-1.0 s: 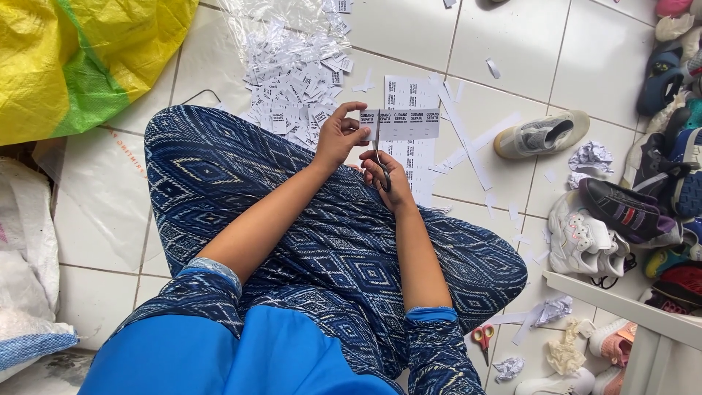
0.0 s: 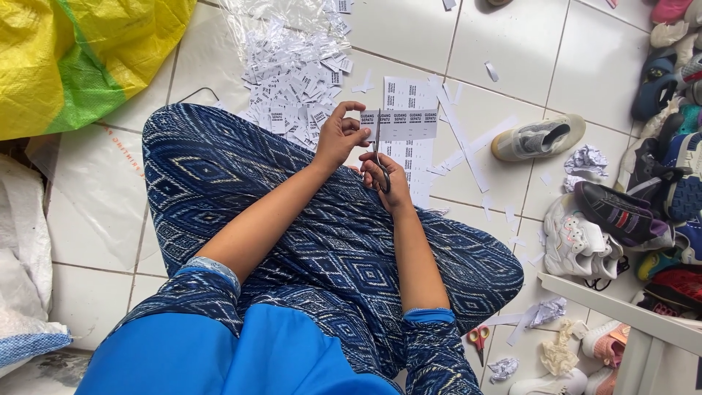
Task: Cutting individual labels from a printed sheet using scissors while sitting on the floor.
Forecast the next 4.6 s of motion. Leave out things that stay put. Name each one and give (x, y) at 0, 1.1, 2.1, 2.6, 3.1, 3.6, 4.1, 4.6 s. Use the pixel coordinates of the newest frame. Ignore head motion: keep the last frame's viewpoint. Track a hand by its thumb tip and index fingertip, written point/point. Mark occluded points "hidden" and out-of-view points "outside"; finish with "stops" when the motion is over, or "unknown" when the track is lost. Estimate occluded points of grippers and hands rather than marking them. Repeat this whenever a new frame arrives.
printed paper label strip: (403, 124) (403, 133) (399, 135) (394, 135) (355, 131) (355, 131) (352, 134) (370, 121)
left hand: (367, 130)/(361, 108) (371, 136)/(367, 113) (373, 139)/(370, 117) (372, 138)/(368, 117) (346, 124)/(344, 105) (328, 137)/(321, 109) (324, 139)/(330, 123) (346, 140)/(349, 111)

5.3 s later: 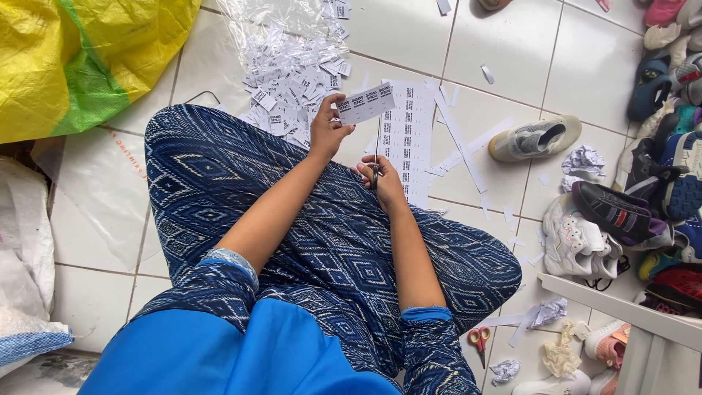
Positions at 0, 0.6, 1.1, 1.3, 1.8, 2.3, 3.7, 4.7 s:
printed paper label strip: (365, 104) (366, 108) (368, 106) (370, 107) (375, 111) (387, 125) stops
left hand: (352, 130)/(343, 96) (344, 121)/(344, 94) (348, 117)/(343, 92) (349, 118)/(343, 95) (350, 119)/(347, 97) (363, 129)/(361, 106) (368, 134)/(363, 112) (369, 135)/(365, 114)

